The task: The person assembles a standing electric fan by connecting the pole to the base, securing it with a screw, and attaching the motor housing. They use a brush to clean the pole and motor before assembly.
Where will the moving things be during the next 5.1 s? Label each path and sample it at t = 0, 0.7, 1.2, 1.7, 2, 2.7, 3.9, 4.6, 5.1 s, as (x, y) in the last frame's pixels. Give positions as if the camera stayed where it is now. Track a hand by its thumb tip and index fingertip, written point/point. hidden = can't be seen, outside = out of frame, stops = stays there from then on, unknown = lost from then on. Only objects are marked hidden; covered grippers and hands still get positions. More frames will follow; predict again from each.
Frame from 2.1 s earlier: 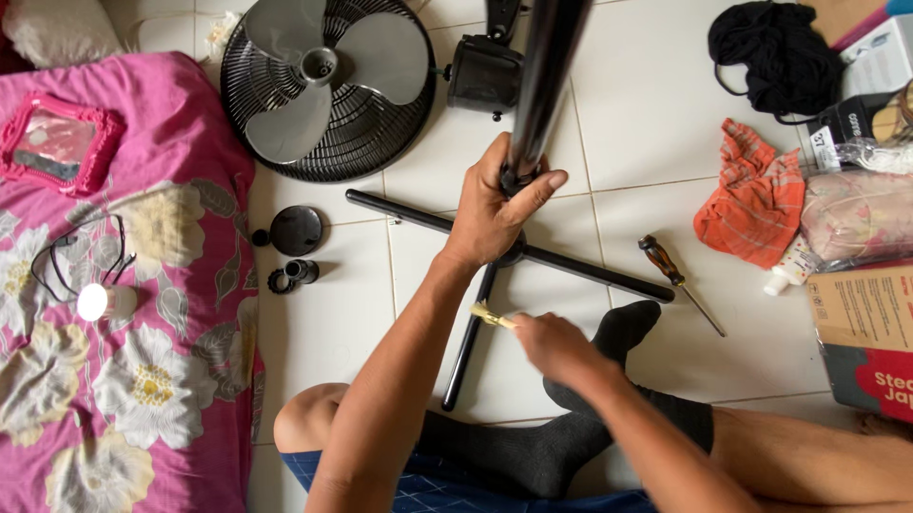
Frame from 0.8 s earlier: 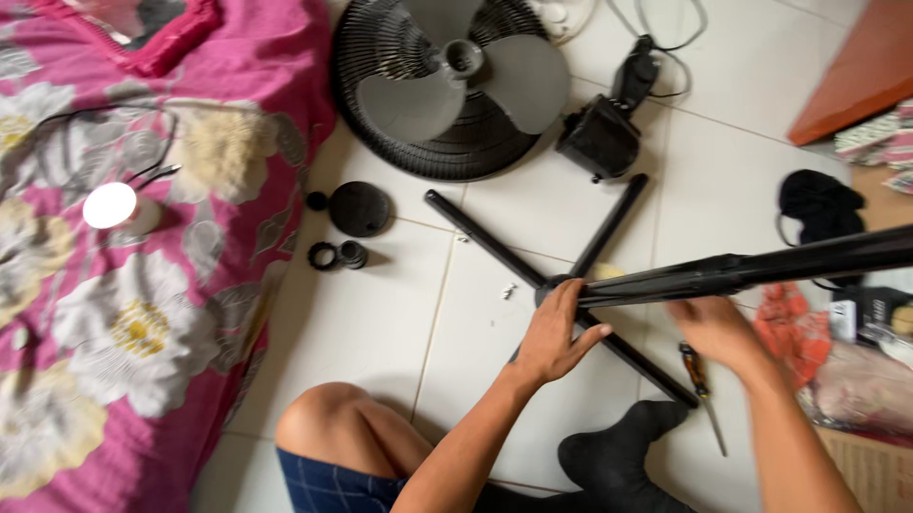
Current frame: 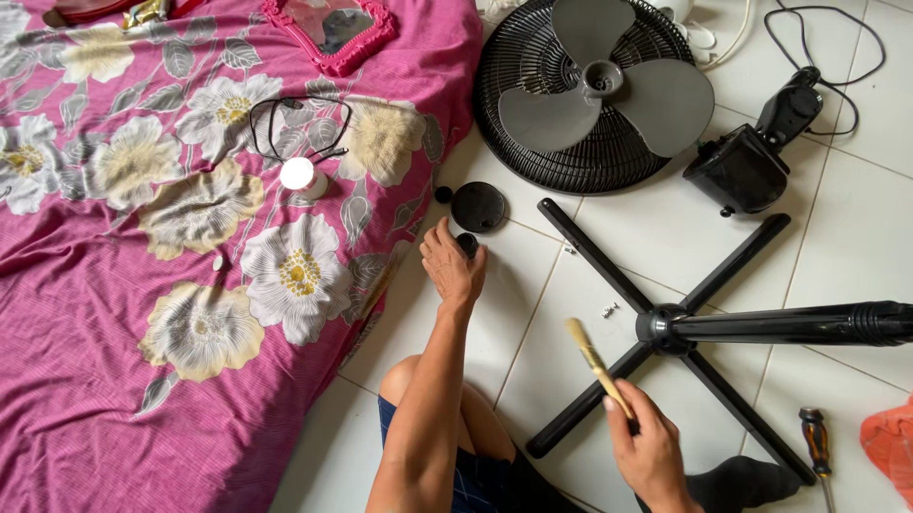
wooden paintbrush with black tip: (605, 378) (715, 433) outside outside outside outside outside outside outside
black plastic locking collar: (466, 245) (599, 344) (668, 414) (692, 395) (725, 483) (747, 463) (686, 431) (696, 407) (723, 418)
left hand: (480, 248)/(446, 222) (621, 370)/(610, 319) (685, 422)/(689, 369) (662, 383)/(707, 401) (702, 457)/(773, 469) (745, 468)/(782, 430) (694, 384)/(723, 420) (667, 388)/(703, 389) (699, 450)/(732, 412)
right hand: (610, 401)/(620, 383) (767, 428)/(783, 429) outside outside outside outside outside outside outside

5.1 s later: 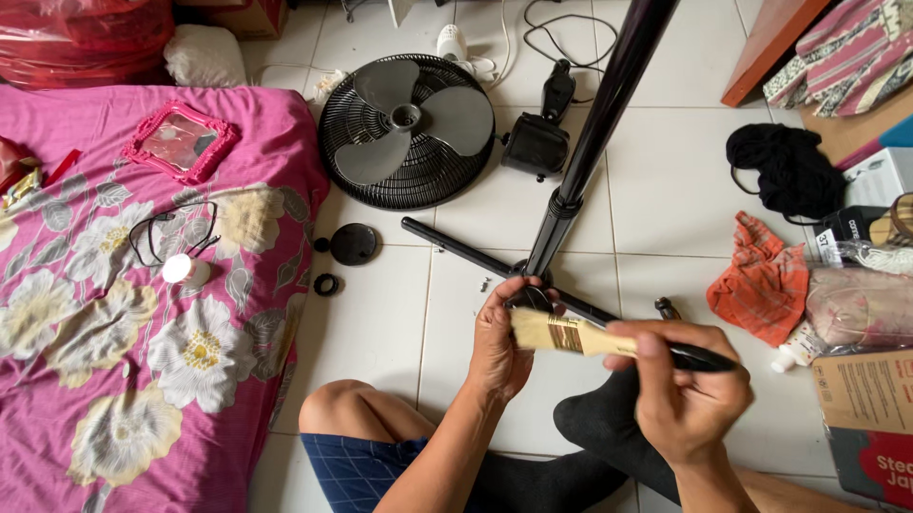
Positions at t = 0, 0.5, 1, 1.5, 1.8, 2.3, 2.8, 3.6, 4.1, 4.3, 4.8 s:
wooden paintbrush with black tip: (616, 343) (630, 315) (611, 321) (636, 304) (614, 323) (626, 306) (631, 304) (644, 270) (658, 277) stops
black plastic locking collar: (529, 301) (524, 305) (520, 316) (534, 316) (538, 309) (541, 323) (544, 322) (549, 305) (563, 297) (579, 268) outside
left hand: (497, 315)/(523, 289) (512, 313)/(520, 279) (513, 333)/(526, 286) (549, 352)/(534, 284) (552, 354)/(540, 288) (557, 358)/(546, 299) (555, 354)/(554, 292) (527, 286)/(555, 280) (553, 281)/(569, 266) (566, 277)/(575, 243) outside
right hand: (648, 332)/(649, 328) (650, 315)/(659, 306) (612, 316)/(639, 308) (632, 296)/(667, 284) (611, 319)/(638, 301) (619, 307)/(652, 295) (615, 308)/(652, 297) (622, 302)/(625, 280) (569, 331)/(566, 280) (573, 297)/(582, 252) outside

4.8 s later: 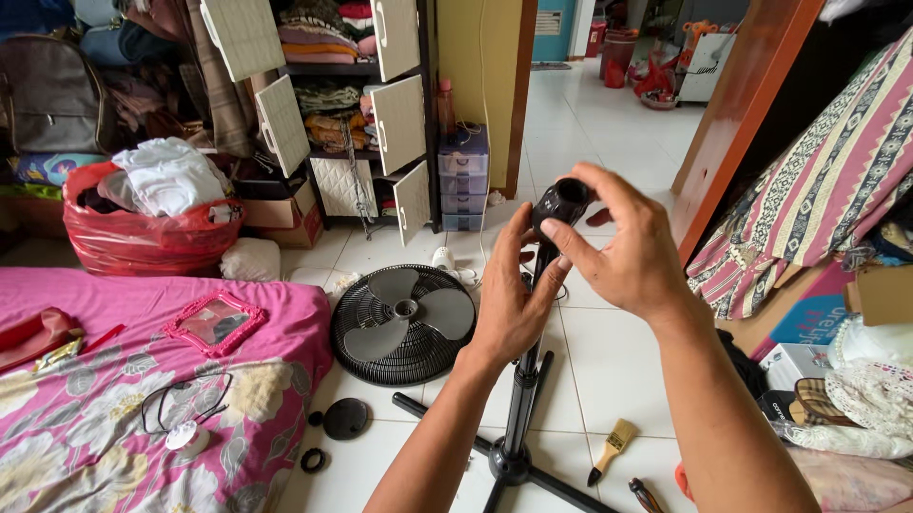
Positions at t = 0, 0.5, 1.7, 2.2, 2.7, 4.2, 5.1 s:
black plastic locking collar: (562, 205) (543, 282) (518, 380) (519, 378) (514, 383) (513, 383) (521, 386)
left hand: (568, 264)/(526, 201) (559, 324)/(530, 268) (542, 390)/(517, 369) stops
right hand: (546, 225)/(565, 173) (532, 295)/(548, 226) (503, 379)/(512, 357) (499, 382)/(519, 358) (505, 384)/(508, 355) (497, 389)/(517, 368) (498, 379)/(513, 369)

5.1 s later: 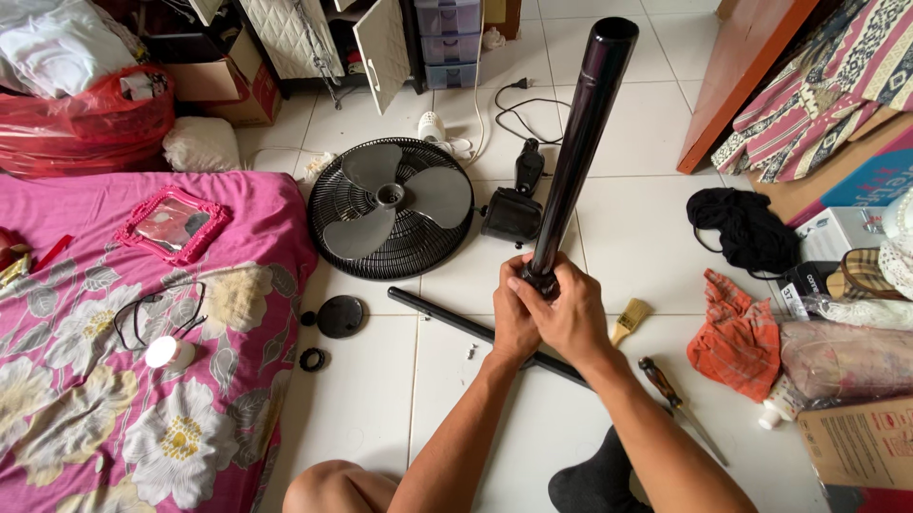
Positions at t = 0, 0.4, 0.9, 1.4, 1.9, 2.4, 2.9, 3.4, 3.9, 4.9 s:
black plastic locking collar: (539, 279) (531, 281) (529, 283) (532, 278) hidden hidden hidden (526, 281) (528, 283) (510, 280)
black fan pole with cross base: (535, 294) (526, 294) (532, 285) (530, 284) (536, 285) (535, 283) (528, 274) (523, 298) (526, 297) (514, 305)
left hand: (558, 282)/(534, 259) (557, 303)/(535, 255) (544, 287)/(533, 281) (548, 289)/(535, 268) (543, 282)/(535, 285) (542, 283)/(534, 288) (545, 288)/(541, 286) (545, 293)/(533, 288) (549, 292)/(538, 284) (499, 431)/(469, 399)
right hand: (513, 276)/(531, 261) (521, 300)/(515, 284) (504, 261)/(514, 277) (500, 282)/(520, 283) (501, 261)/(512, 278) (502, 260)/(511, 281) (499, 266)/(512, 274) (502, 217)/(513, 235) (526, 275)/(534, 262) (551, 366)/(557, 384)

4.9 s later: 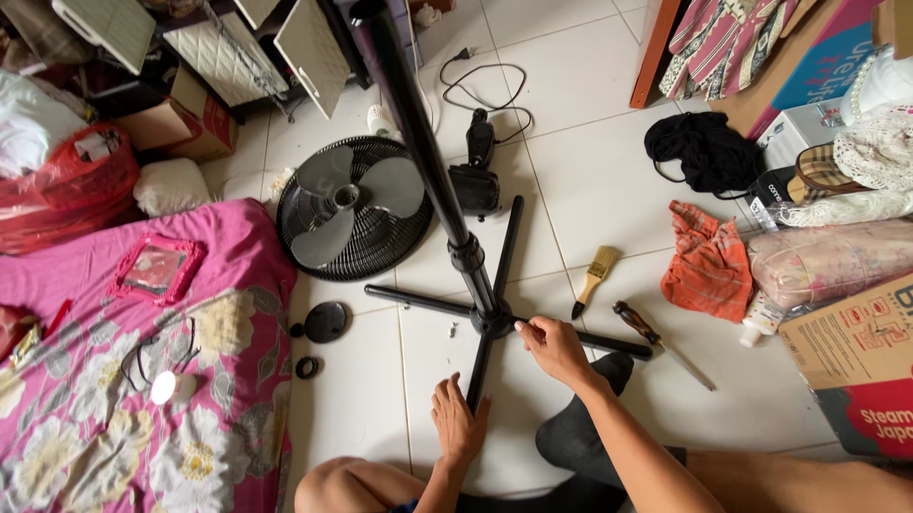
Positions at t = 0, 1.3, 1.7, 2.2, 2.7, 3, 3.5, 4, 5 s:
wooden paintbrush with black tip: (593, 281) (593, 281) (593, 281) (593, 281) (593, 281) (593, 281) (585, 277) (586, 273) (482, 372)
black plastic locking collar: (466, 255) (447, 292) (455, 278) (456, 268) (463, 248) stops
black fan pole with cross base: (475, 278) (455, 296) (465, 287) (463, 284) (471, 273) stops
black fan motor housing with cord: (475, 188) (465, 195) (483, 184) (557, 211) (612, 321) (546, 350) (465, 364) (468, 368) (454, 353)
left hand: (486, 398)/(455, 374) (476, 271)/(462, 270) (479, 264)/(469, 264) (481, 260)/(470, 268) (604, 404)/(558, 297) (546, 412)/(538, 357) (483, 409)/(473, 390) (478, 408)/(472, 388) (471, 394)/(470, 380)
right hand: (519, 329)/(530, 344) (475, 218)/(469, 176) (492, 210)/(493, 164) (560, 254)/(590, 176) (647, 413)/(633, 294) (568, 388)/(542, 332) (580, 311)/(562, 294) (584, 274)/(587, 262) (485, 398)/(490, 391)

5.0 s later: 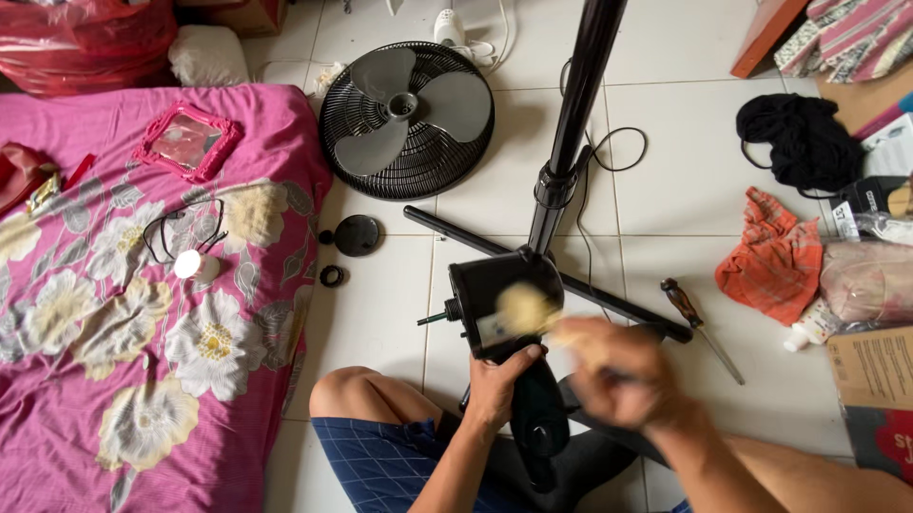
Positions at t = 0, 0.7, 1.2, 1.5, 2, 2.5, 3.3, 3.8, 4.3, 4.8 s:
wooden paintbrush with black tip: (571, 336) (684, 276) (652, 243) (633, 292) (611, 245) (637, 319) (556, 408) (526, 389) (562, 411) (590, 385)
black fan motor housing with cord: (506, 304) (498, 323) (526, 352) (532, 354) (547, 357) (549, 340) (518, 297) (512, 283) (496, 273) (470, 265)
left hand: (530, 353)/(529, 337) (518, 366)/(518, 343) (501, 356)/(485, 311) (493, 342)/(500, 307) (497, 327)/(508, 308) (518, 354)/(507, 295) (535, 339)/(495, 311) (529, 330)/(516, 305) (484, 302)/(507, 301) (487, 289)/(496, 292)
right hand: (577, 367)/(585, 360) (702, 274)/(742, 252) (651, 231)/(665, 205) (638, 291)/(635, 273) (607, 248)/(617, 237) (624, 325)/(613, 305) (559, 423)/(571, 411) (536, 423)/(537, 411) (571, 425)/(556, 407) (589, 415)/(599, 392)

